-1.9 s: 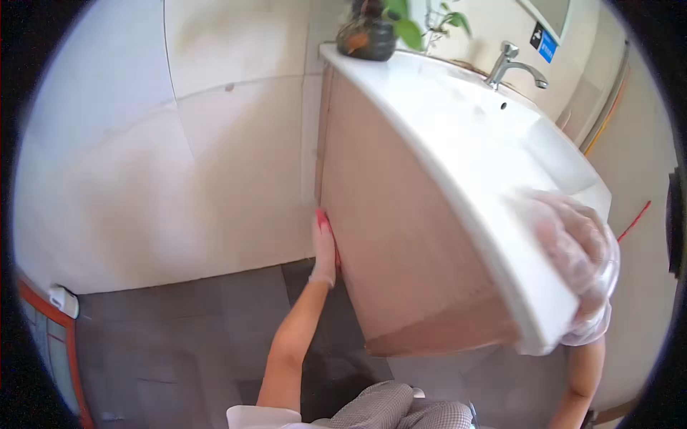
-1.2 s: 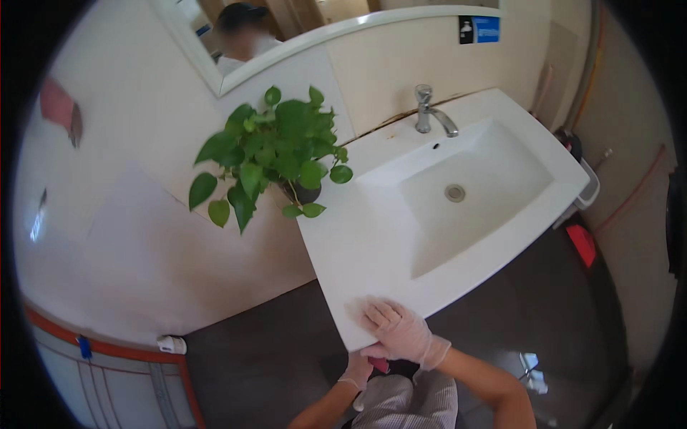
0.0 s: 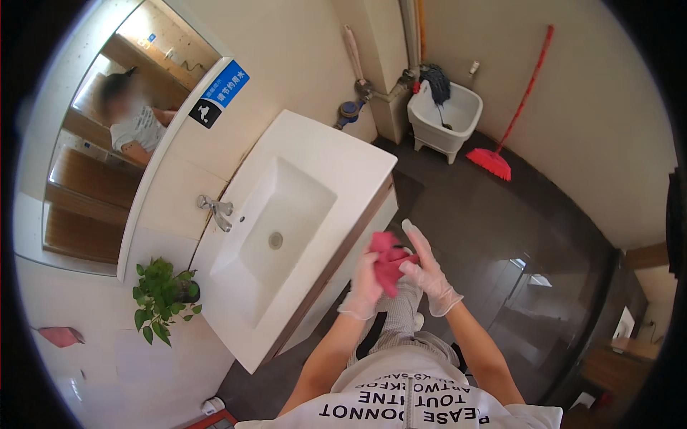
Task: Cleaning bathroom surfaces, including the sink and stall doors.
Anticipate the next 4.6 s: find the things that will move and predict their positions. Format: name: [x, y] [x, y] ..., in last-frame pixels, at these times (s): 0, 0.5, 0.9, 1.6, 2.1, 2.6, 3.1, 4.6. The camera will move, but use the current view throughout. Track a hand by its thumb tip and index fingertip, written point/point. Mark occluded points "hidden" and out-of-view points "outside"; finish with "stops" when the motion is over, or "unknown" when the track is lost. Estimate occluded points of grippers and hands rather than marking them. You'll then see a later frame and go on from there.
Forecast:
pink and black cleaning cloth: [390, 261] [398, 167] [326, 153] [315, 149] [310, 156] [382, 190] [305, 152] [377, 206]
left hand: [377, 250]/[387, 236] [361, 169]/[362, 164] [288, 144]/[279, 136] [288, 143]/[277, 140] [288, 140]/[278, 134] [285, 140]/[277, 137] [286, 137]/[277, 136] [280, 137]/[270, 140]
right hand: [402, 269]/[409, 231] [398, 179]/[399, 155] [324, 160]/[321, 139] [316, 157]/[306, 142] [317, 160]/[308, 151] [395, 197]/[376, 185] [315, 159]/[302, 147] [380, 207]/[372, 202]

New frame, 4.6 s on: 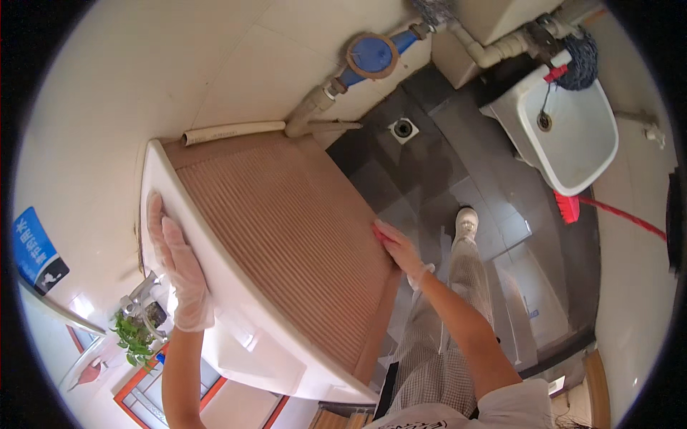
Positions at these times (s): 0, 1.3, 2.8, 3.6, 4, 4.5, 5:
pink and black cleaning cloth: [381, 235] [343, 222] [210, 161] [289, 149] [339, 173] [402, 255] [390, 354]
left hand: [164, 220]/[159, 196] [161, 235]/[153, 210] [169, 231]/[157, 202] [168, 234]/[156, 207] [161, 228]/[148, 204] [162, 218]/[156, 195] [174, 207]/[162, 186]
right hand: [385, 241]/[376, 224] [353, 236]/[338, 221] [227, 169]/[203, 154] [303, 156]/[287, 143] [349, 180]/[337, 163] [405, 255]/[398, 239] [392, 346]/[388, 322]

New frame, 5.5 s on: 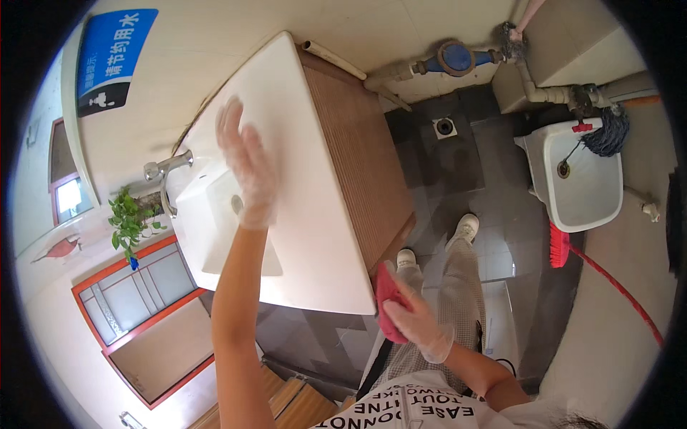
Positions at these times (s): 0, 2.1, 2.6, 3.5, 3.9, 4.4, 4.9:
pink and black cleaning cloth: [391, 304] [303, 85] [342, 161] [393, 268] [371, 214] [242, 244] [221, 304]
left hand: [253, 127]/[241, 104] [302, 279]/[282, 257] [303, 277]/[284, 255] [307, 340]/[298, 331] [341, 383]/[343, 383] [331, 365]/[334, 363] [286, 356]/[297, 355]
right hand: [388, 301]/[386, 273] [309, 97]/[321, 86] [302, 62]/[319, 63] [392, 244]/[406, 243] [367, 211]/[366, 202] [232, 236]/[237, 235] [216, 288]/[215, 298]

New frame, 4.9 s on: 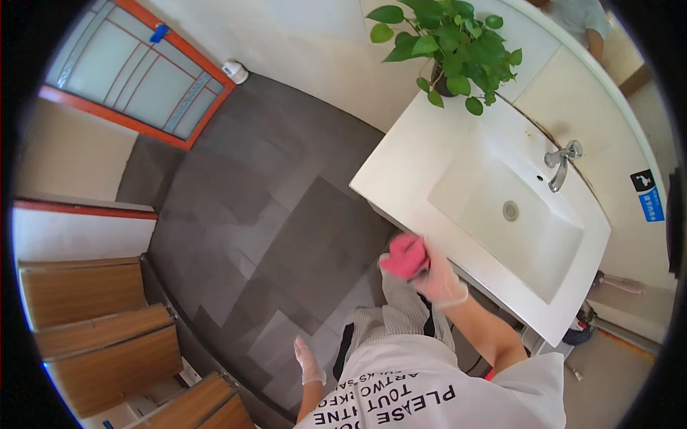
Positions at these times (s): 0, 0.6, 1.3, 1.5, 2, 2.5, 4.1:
pink and black cleaning cloth: [406, 256] [353, 201] [334, 140] [343, 137] [433, 76] [415, 123] [412, 211]
left hand: [298, 336]/[296, 337] [263, 264]/[266, 265] [327, 145]/[332, 130] [348, 138]/[348, 129] [434, 74]/[439, 73] [419, 115]/[421, 117] [421, 197]/[421, 199]
right hand: [429, 237]/[406, 242] [362, 200]/[363, 194] [344, 137]/[342, 131] [357, 130]/[355, 127] [366, 203]/[403, 193] [366, 200]/[402, 191] [364, 397]/[370, 400]

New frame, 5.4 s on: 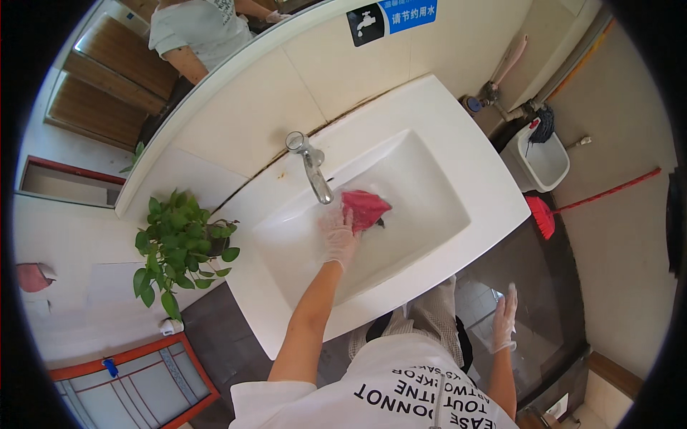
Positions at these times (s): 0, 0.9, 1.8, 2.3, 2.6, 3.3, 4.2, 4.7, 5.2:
pink and black cleaning cloth: [365, 209] [351, 229] [360, 228] [362, 227] [364, 228] [384, 228] [380, 234] [369, 226] [350, 213]
left hand: [364, 233]/[354, 211] [331, 221]/[328, 209] [362, 236]/[352, 222] [371, 217]/[365, 222] [365, 221]/[356, 221] [376, 248]/[368, 235] [369, 249]/[361, 238] [352, 239]/[346, 224] [359, 206]/[351, 203]
right hand: [499, 300]/[510, 287] [372, 207]/[365, 205] [370, 215]/[363, 215] [370, 207]/[355, 215] [366, 213]/[364, 219] [397, 224]/[383, 205] [395, 230]/[383, 214] [385, 216]/[388, 215] [357, 208]/[358, 204]

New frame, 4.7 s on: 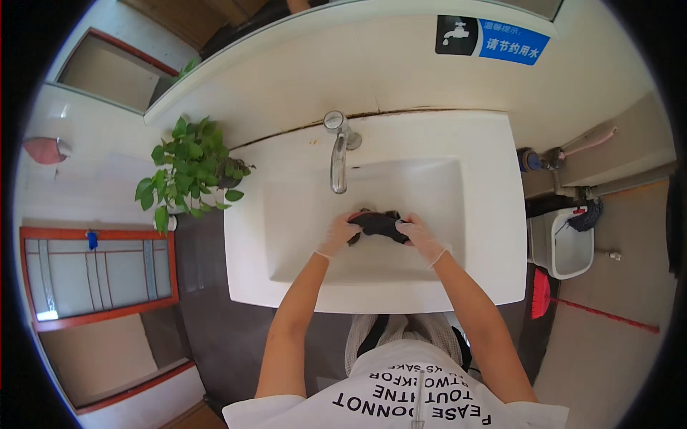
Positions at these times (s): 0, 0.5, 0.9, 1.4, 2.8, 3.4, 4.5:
pink and black cleaning cloth: [378, 225] [365, 206] [365, 215] [370, 194] [358, 199] [360, 207] [365, 209]
left hand: [357, 229]/[358, 212] [375, 205]/[370, 198] [365, 190]/[365, 199] [365, 193]/[362, 189] [358, 208]/[358, 200] [359, 211]/[356, 190] [359, 191]/[355, 190]
right hand: [395, 225]/[399, 224] [374, 204]/[378, 201] [369, 202]/[372, 207] [330, 129]/[354, 129] [363, 183]/[349, 184] [372, 181]/[356, 188] [360, 190]/[359, 184]

